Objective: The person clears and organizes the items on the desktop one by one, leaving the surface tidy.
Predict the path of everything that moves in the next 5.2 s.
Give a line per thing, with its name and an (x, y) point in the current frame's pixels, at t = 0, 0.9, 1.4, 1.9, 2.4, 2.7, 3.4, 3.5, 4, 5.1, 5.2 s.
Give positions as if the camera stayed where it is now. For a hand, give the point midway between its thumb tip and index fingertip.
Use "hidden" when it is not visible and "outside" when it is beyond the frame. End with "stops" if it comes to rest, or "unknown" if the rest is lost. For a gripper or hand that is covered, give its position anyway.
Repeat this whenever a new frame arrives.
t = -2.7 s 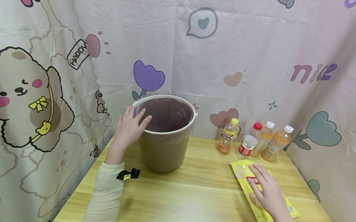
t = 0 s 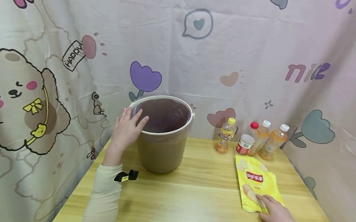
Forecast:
yellow Lay's chip bag: (258, 185) (253, 182) (252, 182) (250, 180) (248, 176) (247, 171) (242, 161) (241, 159) (236, 149) (228, 131) (226, 130)
right hand: (256, 209) (257, 202) (262, 199) (262, 195) (261, 188) (260, 185) (255, 173) (255, 171) (253, 160) (245, 140) (242, 140)

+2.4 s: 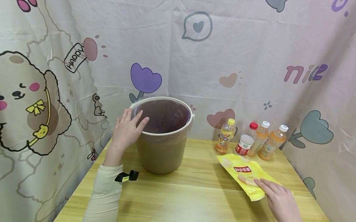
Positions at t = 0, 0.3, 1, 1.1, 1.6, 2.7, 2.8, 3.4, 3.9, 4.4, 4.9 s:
yellow Lay's chip bag: (248, 176) (246, 171) (241, 160) (240, 159) (235, 149) (227, 130) (224, 130) (204, 129) (195, 125) (185, 124) (177, 122)
right hand: (260, 188) (259, 184) (254, 172) (254, 170) (252, 160) (244, 140) (240, 140) (220, 133) (214, 122) (200, 122) (191, 125)

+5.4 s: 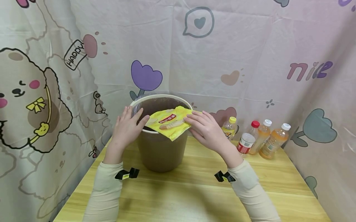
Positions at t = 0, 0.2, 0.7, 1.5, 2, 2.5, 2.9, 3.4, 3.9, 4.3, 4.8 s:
right hand: (183, 125) (182, 126) (183, 125) (196, 130) (213, 130) (227, 129) (230, 128) (229, 126) (229, 125) (228, 126) (226, 127)

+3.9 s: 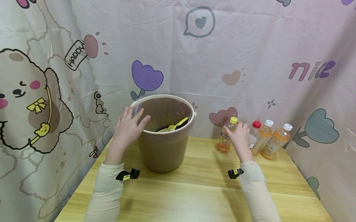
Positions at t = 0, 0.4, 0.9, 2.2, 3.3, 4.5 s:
yellow-capped iced tea bottle: (228, 135) (228, 135) (226, 135) (222, 138) (216, 132) (212, 119)
right hand: (230, 126) (229, 126) (227, 127) (220, 132) (214, 128) (209, 120)

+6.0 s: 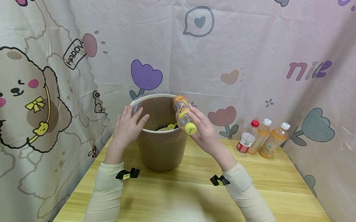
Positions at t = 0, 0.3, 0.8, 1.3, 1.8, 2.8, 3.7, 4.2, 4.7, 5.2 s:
yellow-capped iced tea bottle: (184, 113) (179, 113) (166, 121) hidden hidden hidden hidden hidden hidden hidden
right hand: (185, 122) (181, 122) (177, 127) (180, 131) (191, 136) (225, 141) (255, 140) (256, 135) (253, 131) (251, 129)

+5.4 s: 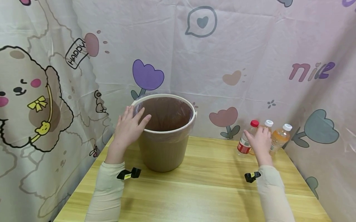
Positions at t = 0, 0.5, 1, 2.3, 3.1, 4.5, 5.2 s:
red-capped clear water bottle: (246, 138) (245, 140) (245, 141) (240, 143) (230, 138) (219, 122) (211, 116)
right hand: (250, 130) (249, 131) (248, 133) (242, 139) (230, 137) (217, 122) (207, 117)

